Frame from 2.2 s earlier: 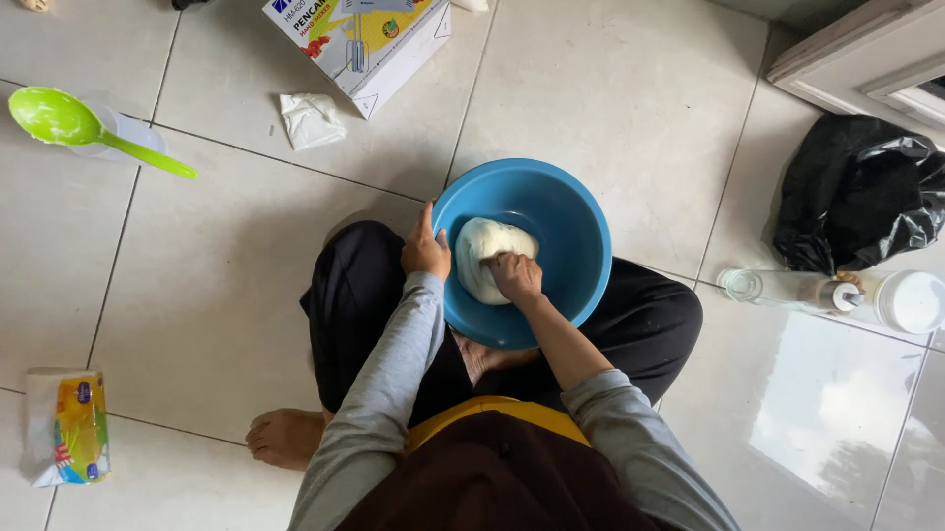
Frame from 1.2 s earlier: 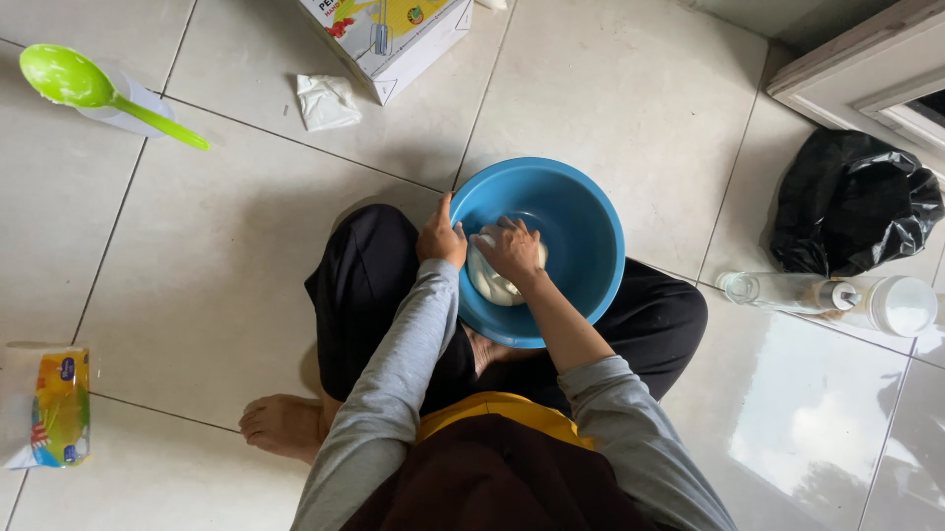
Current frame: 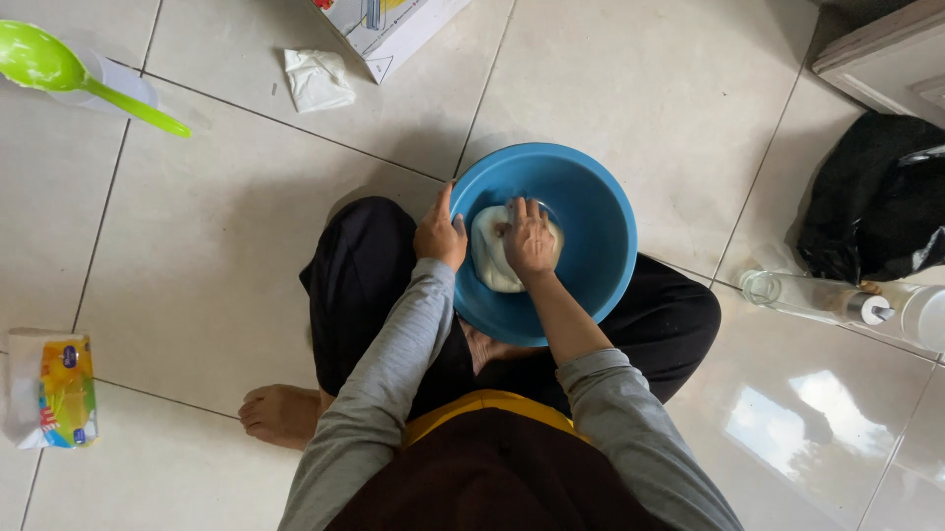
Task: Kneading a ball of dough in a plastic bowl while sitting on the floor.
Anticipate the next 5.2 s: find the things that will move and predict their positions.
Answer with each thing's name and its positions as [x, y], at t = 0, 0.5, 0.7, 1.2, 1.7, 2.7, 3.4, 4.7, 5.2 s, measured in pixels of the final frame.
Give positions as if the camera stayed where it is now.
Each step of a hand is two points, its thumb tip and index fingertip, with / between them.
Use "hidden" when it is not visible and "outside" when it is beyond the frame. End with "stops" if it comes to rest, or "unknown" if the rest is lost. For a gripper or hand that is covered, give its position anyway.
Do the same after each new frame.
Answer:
ball of white dough: [511, 248] [506, 253] [508, 274] [540, 282] [521, 232] [515, 243] [519, 277] [521, 266] [523, 284]
right hand: [501, 229]/[513, 212] [499, 240]/[511, 208] [486, 278]/[509, 244] [569, 273]/[568, 259] [542, 232]/[548, 223] [546, 232]/[557, 235] [506, 269]/[528, 289] [512, 251]/[532, 227] [510, 276]/[526, 253]

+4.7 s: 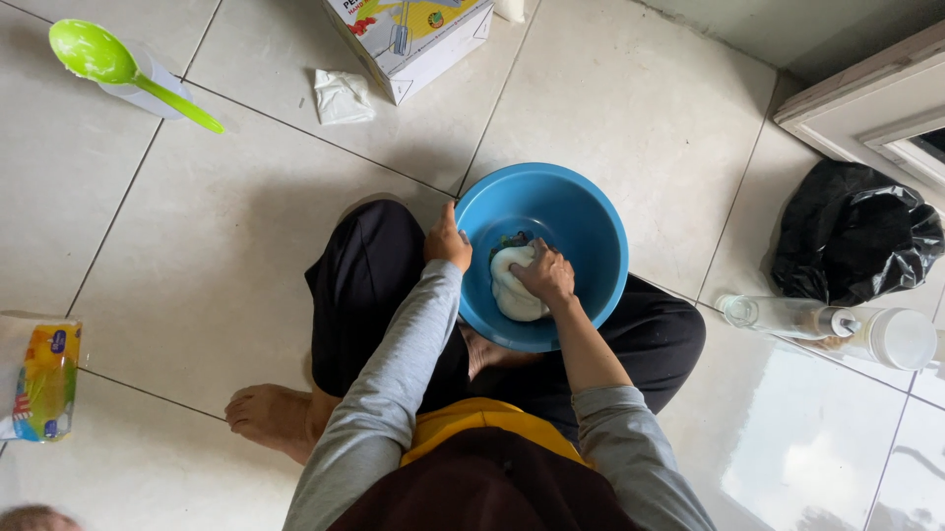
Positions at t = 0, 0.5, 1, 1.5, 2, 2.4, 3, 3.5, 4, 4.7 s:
ball of white dough: [520, 282] [522, 295] [539, 267] [521, 267] [514, 265] [516, 272] [515, 270] [509, 278] [506, 283] [498, 297]
right hand: [512, 267]/[531, 247] [511, 286]/[526, 267] [566, 270]/[579, 253] [507, 292]/[521, 285] [494, 285]/[508, 276] [506, 314]/[499, 295] [549, 251]/[573, 232] [500, 281]/[525, 246] [498, 286]/[526, 255] [498, 315]/[499, 287]

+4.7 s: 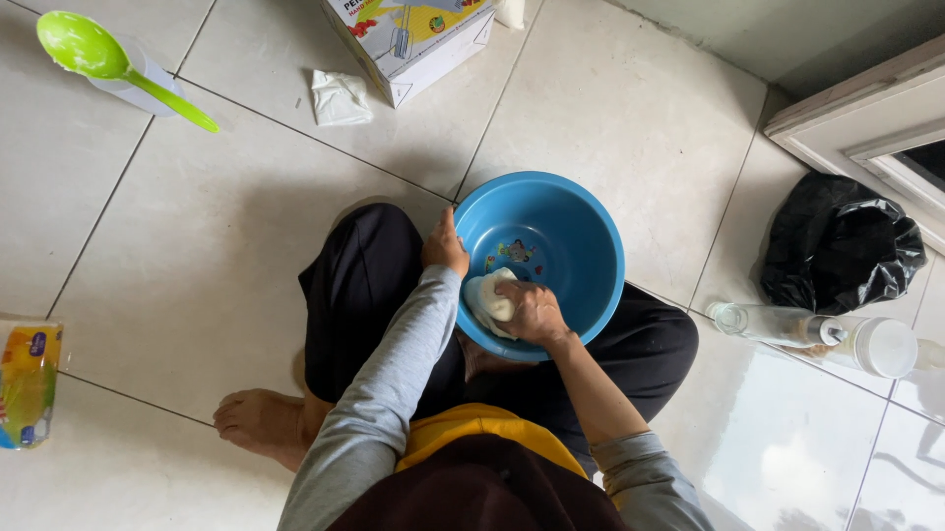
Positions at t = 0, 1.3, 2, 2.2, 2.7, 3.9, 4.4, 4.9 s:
ball of white dough: [493, 302] [512, 266] [519, 272] [513, 273] [506, 270] [523, 258] [501, 269] [508, 272]
right hand: [492, 321]/[494, 293] [479, 279]/[483, 266] [507, 317]/[502, 307] [536, 272]/[543, 254] [481, 257]/[510, 221] [508, 281]/[512, 259] [473, 289]/[476, 280] [503, 308]/[492, 301]

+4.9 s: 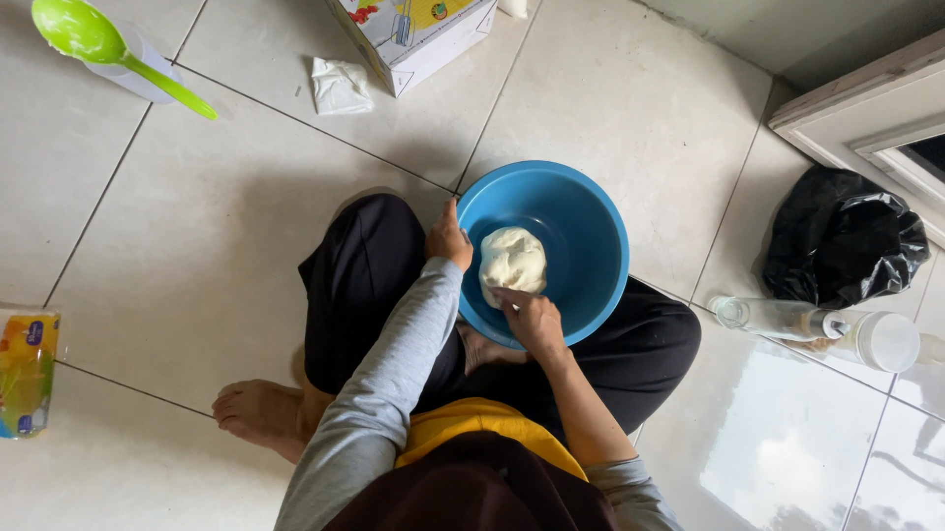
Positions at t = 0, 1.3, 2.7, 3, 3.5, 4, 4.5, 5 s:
ball of white dough: [512, 265] [570, 249] [534, 244] [533, 244] [530, 248] [507, 259] [502, 251] [508, 262]
right hand: [507, 302]/[496, 294] [585, 259]/[612, 247] [532, 249]/[562, 239] [529, 249]/[559, 235] [527, 264]/[553, 244] [487, 293]/[491, 283] [472, 264]/[479, 257] [487, 302]/[488, 276]

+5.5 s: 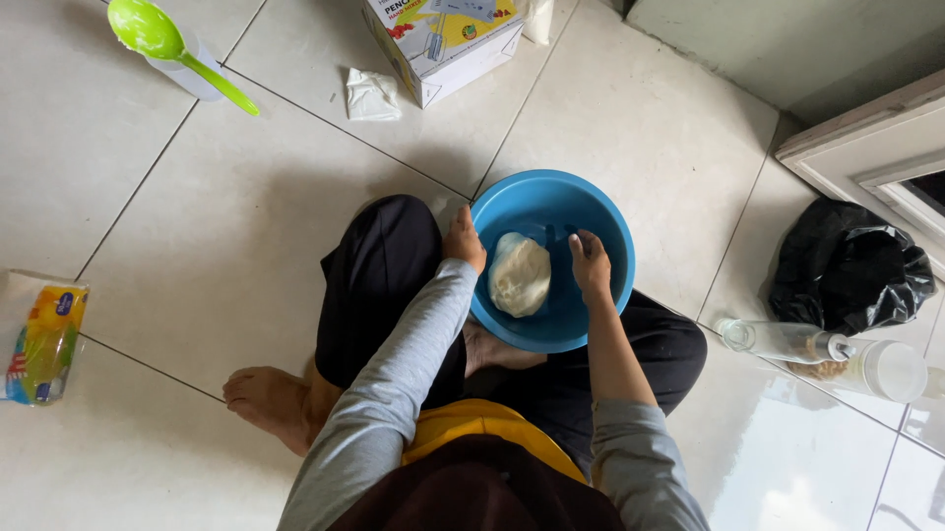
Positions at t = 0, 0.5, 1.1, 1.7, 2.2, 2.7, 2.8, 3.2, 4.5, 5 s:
ball of white dough: [520, 274] [511, 284] [536, 297] [518, 281] [531, 278] [512, 291] [508, 296] [530, 298] [522, 256] [521, 258]
right hand: [575, 236]/[581, 233] [485, 252]/[498, 249] [538, 299]/[566, 259] [506, 264]/[527, 243] [544, 244]/[560, 244] [508, 289]/[517, 263] [506, 302]/[511, 277] [536, 299]/[560, 285] [518, 262]/[526, 244] [519, 309]/[519, 292]

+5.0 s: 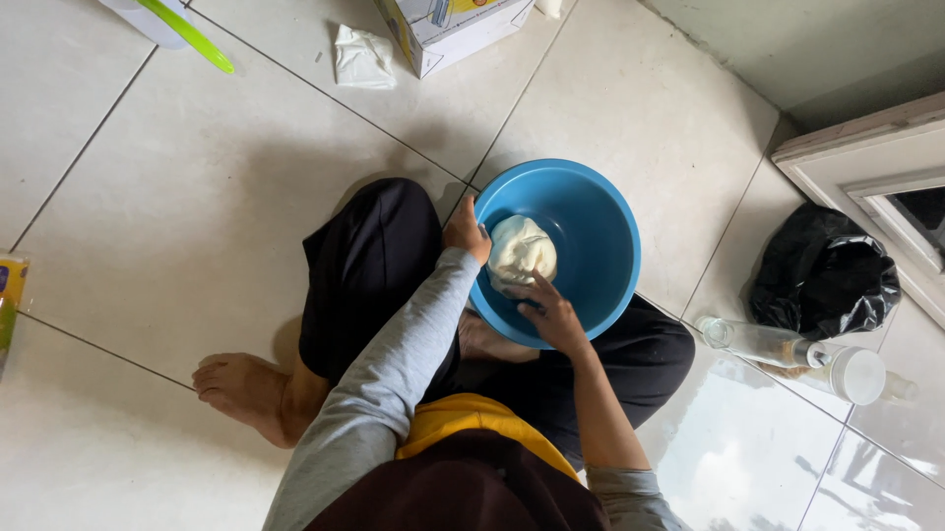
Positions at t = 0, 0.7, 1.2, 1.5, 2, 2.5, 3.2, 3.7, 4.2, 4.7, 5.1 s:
ball of white dough: [521, 255] [510, 272] [526, 293] [525, 282] [525, 257] [523, 274] [514, 297] [569, 258] [521, 267] stops
right hand: [515, 308]/[516, 289] [507, 245]/[514, 245] [537, 326]/[546, 315] [542, 296]/[550, 278] [542, 255]/[551, 243] [576, 248]/[577, 238] [514, 299]/[531, 282] [591, 266]/[608, 260] [502, 288]/[507, 284] [501, 309]/[499, 282] [579, 224]/[589, 219]

